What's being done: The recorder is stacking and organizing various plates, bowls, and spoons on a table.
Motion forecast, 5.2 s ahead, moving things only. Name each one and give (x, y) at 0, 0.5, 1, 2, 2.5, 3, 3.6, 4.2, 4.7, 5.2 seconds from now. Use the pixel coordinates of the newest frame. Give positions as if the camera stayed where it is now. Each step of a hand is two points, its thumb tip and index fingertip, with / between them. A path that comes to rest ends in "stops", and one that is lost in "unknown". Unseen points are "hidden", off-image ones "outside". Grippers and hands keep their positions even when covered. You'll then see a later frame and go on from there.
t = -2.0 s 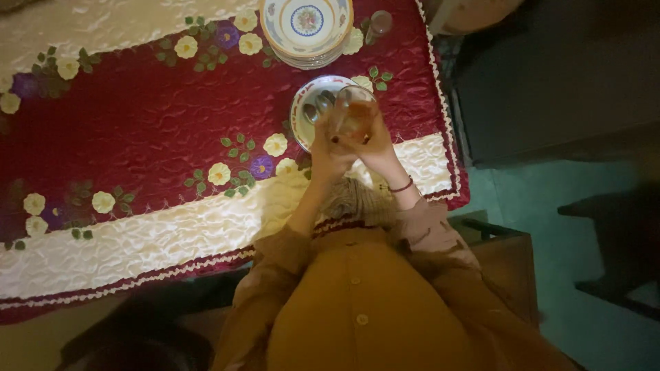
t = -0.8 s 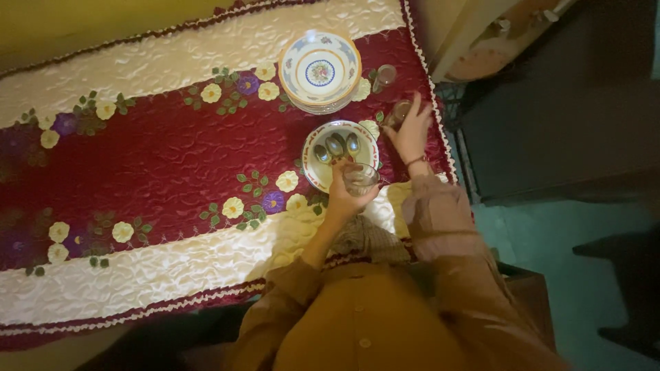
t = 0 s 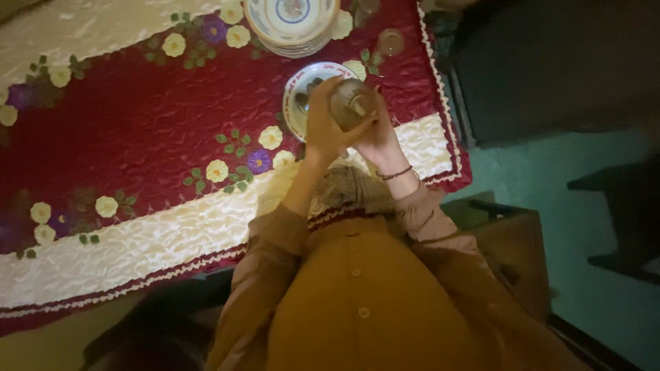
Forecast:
clear drinking glass: (389, 43) (389, 43) (389, 43) (389, 43) (388, 35) (391, 29) (391, 21) stops
clear drinking glass: (353, 104) (400, 89) (396, 93) (387, 99) (387, 99) (386, 94) (395, 89) (397, 79) (398, 62) (398, 62)
red-patterned white bowl with spoons: (316, 100) (316, 100) (316, 100) (316, 100) (316, 100) (316, 100) (316, 100) (316, 100) (324, 105) (328, 115)
left hand: (367, 127)/(333, 83) (348, 138)/(334, 113) (355, 139)/(350, 118) (348, 145)/(346, 131) (350, 147)/(348, 132) (380, 125)/(372, 96) (388, 122)/(375, 87) (375, 127)/(358, 95) (300, 125)/(277, 110) (306, 129)/(281, 111)
right hand: (377, 94)/(353, 87) (382, 96)/(416, 65) (381, 30)/(401, 5) (361, 53)/(398, 9) (378, 50)/(402, 9) (378, 45)/(404, 4) (388, 78)/(403, 56) (389, 93)/(403, 58) (351, 104)/(363, 80) (351, 110)/(363, 81)

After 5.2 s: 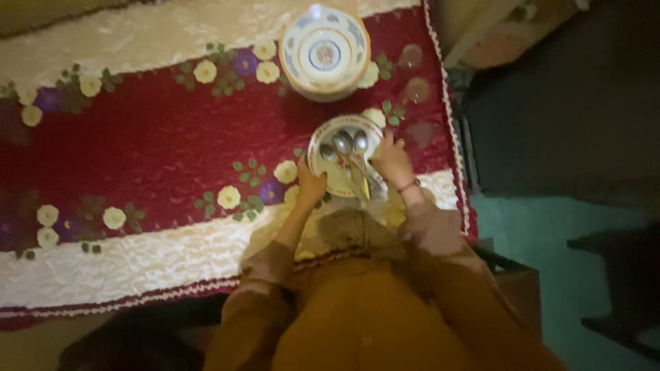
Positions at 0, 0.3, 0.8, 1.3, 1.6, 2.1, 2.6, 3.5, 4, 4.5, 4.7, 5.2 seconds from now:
clear drinking glass: (409, 58) (409, 58) (409, 58) (409, 58) (409, 58) (409, 58) (409, 58) (409, 58) (409, 58) (409, 58) (409, 58) (401, 36)
clear drinking glass: (415, 92) (415, 92) (415, 92) (415, 92) (415, 92) (415, 92) (415, 92) (415, 92) (415, 92) (412, 64) (401, 75) (401, 77)
clear drinking glass: (420, 134) (420, 134) (420, 134) (420, 134) (420, 134) (420, 134) (420, 134) (420, 134) (410, 107) (413, 114) (407, 119) (405, 126)
red-patterned white bowl with spoons: (348, 155) (351, 144) (351, 144) (351, 144) (351, 144) (351, 144) (349, 134) (341, 121) stops
stack of yellow-rimmed floral dishes: (324, 54) (329, 52) (334, 32) (339, 38) (339, 41) (334, 39) stops
left hand: (326, 167)/(305, 148) (314, 107)/(282, 97) (318, 55)/(288, 33) (321, 59)/(292, 37) (321, 63)/(292, 40) (324, 70)/(290, 58) (315, 129)/(309, 115) (312, 128)/(293, 118) (386, 126)/(386, 99) (392, 132)/(391, 102) (403, 135)/(401, 104) (414, 132)/(408, 101)
right hand: (373, 155)/(388, 130) (364, 75)/(381, 65) (354, 44)/(364, 26) (357, 55)/(363, 42) (358, 57)/(365, 45) (360, 53)/(371, 47) (374, 141)/(385, 120) (380, 138)/(391, 125) (394, 116)/(419, 90) (396, 71)/(421, 36) (389, 84)/(400, 57) (392, 45)/(404, 14)

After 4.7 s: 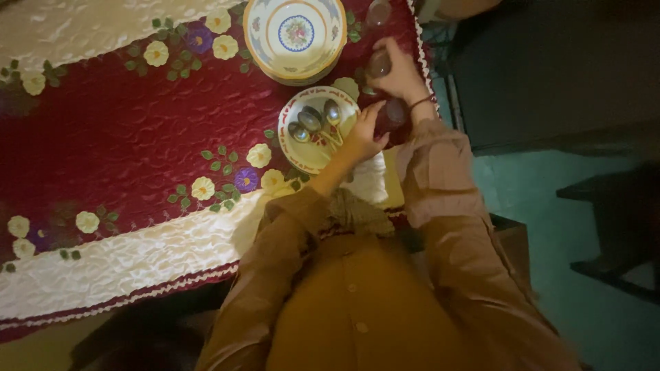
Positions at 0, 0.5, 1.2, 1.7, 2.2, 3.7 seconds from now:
clear drinking glass: (377, 14) (375, 14) (361, 3) stops
clear drinking glass: (378, 65) (379, 67) (375, 60) (381, 49) stops
clear drinking glass: (390, 114) (388, 119) (396, 108) (401, 102) (392, 106) (397, 93)
stack of yellow-rimmed floral dishes: (296, 35) (296, 35) (296, 35) (296, 35) (296, 35) (293, 10)
left hand: (387, 132)/(382, 99) (398, 128)/(389, 94) (374, 98)/(362, 61) (377, 128)/(371, 90) (319, 134)/(310, 110) (288, 50)/(259, 40)
right hand: (366, 77)/(376, 44) (365, 27)/outside (376, 41)/(372, 38) (387, 103)/(398, 77) (381, 126)/(403, 99) (320, 25)/(327, 10)

